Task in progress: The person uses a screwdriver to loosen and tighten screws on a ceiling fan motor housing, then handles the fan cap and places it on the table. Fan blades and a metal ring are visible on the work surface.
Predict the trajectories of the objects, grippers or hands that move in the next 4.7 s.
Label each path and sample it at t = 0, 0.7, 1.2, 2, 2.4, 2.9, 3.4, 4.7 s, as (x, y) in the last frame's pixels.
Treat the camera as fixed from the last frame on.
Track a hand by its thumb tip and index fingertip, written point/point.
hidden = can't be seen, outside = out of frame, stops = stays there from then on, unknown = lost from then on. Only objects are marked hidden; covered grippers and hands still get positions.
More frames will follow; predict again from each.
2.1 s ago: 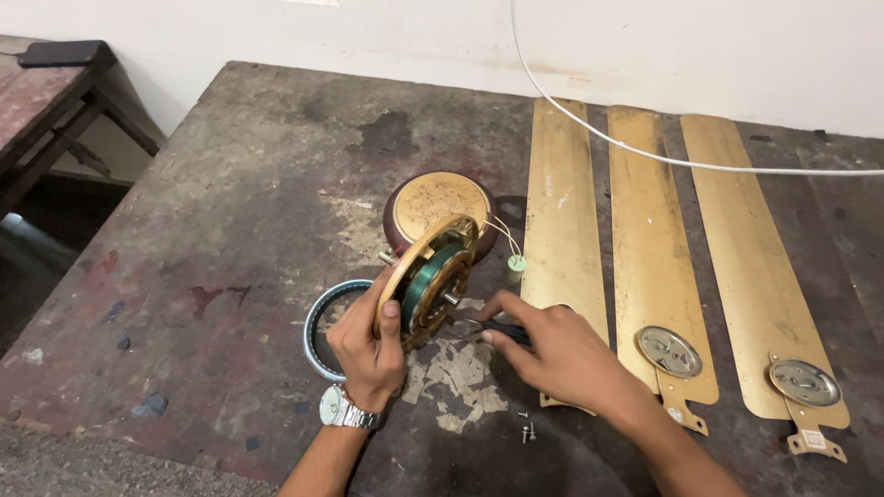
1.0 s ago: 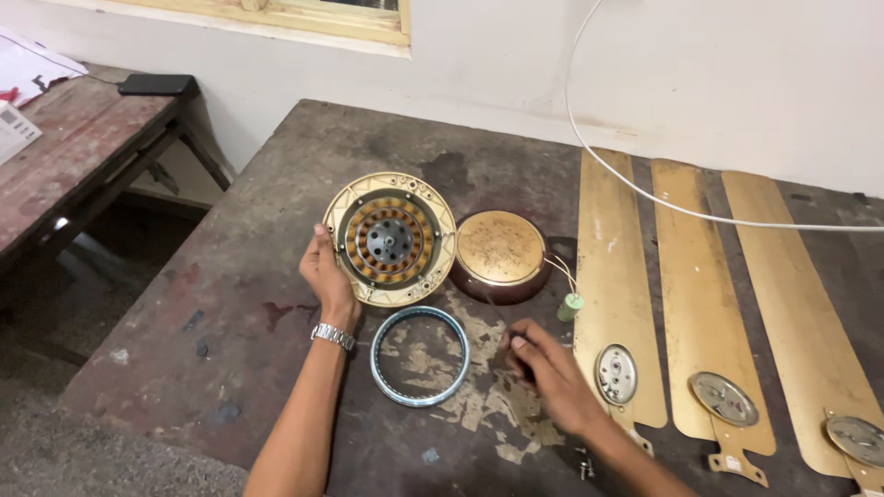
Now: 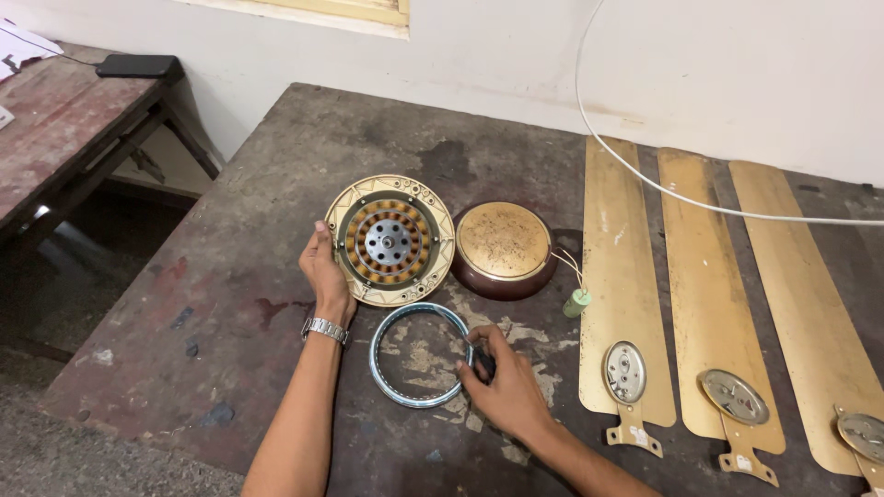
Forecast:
gold fan motor housing with copper coils: (388, 242) (399, 246) (404, 244) (366, 238) stops
maroon and gold fan cap: (503, 247) (503, 247) (503, 247) (503, 247) (505, 243) (501, 245) (500, 230) (613, 324)
black-handled screwdriver: (478, 353) (490, 367) (494, 362) (507, 332) stops
blue metal ring: (421, 355) (434, 364) (437, 362) stops
left hand: (319, 223)/(344, 223) (333, 220)/(353, 225) (342, 219)/(345, 215) (315, 225)/(301, 212) (501, 264)/(471, 222) (510, 271)/(452, 218) (495, 258)/(477, 218) (595, 338)/(553, 256)
right hand: (461, 365)/(473, 340) (476, 378)/(486, 357) (477, 368)/(486, 350) (509, 335)/(512, 327) (529, 292)/(557, 279) (551, 279)/(545, 280) (528, 257)/(524, 235) (646, 336)/(599, 316)

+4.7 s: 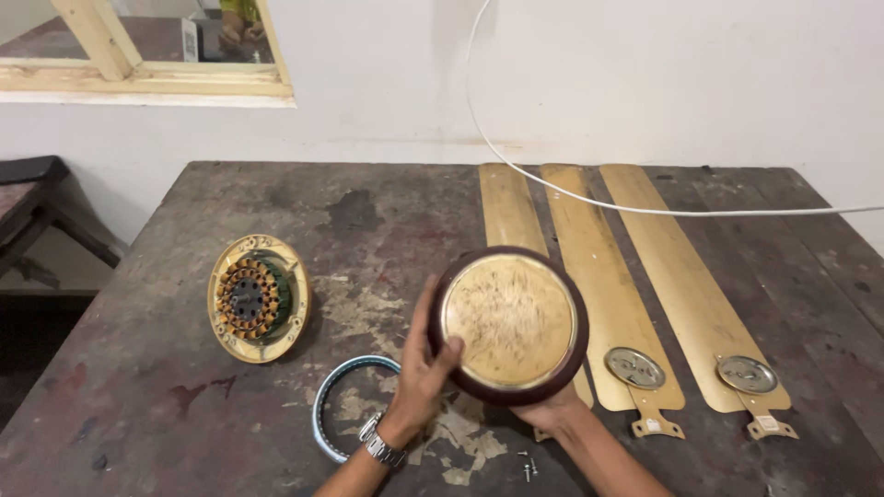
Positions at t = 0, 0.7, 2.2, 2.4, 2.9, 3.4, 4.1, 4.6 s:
maroon and gold fan cap: (508, 324) (554, 292) (532, 319) stops
left hand: (467, 340)/(431, 274) (522, 408)/(501, 371) (498, 389)/(492, 389) (498, 392)/(496, 388) (502, 392)/(498, 389) (500, 395)/(499, 388) (505, 395)/(497, 392) (509, 413)/(505, 409)
right hand: (533, 329)/(494, 320) (515, 353)/(514, 325) (539, 346)/(517, 337) (541, 344)/(518, 338) (535, 348)/(515, 340) (539, 349)/(517, 342) (535, 347)/(513, 339) (502, 374)/(486, 359)

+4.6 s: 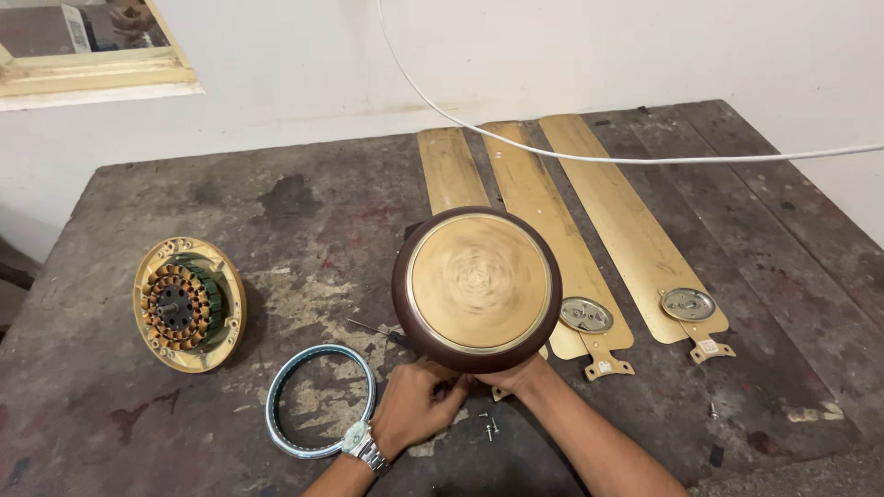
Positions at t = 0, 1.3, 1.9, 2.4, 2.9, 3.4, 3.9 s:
maroon and gold fan cap: (477, 287) (472, 292) (466, 296) stops
left hand: (464, 383)/(461, 379) (464, 378)/(455, 384) (458, 385)/(449, 393) (459, 386)/(452, 389) (460, 386)/(455, 385) stops
right hand: (458, 345)/(441, 333) (482, 322)/(465, 321) (479, 324)/(460, 324) (472, 334)/(454, 329) (474, 329)/(456, 330) (475, 327)/(455, 327) (480, 325)/(459, 324)

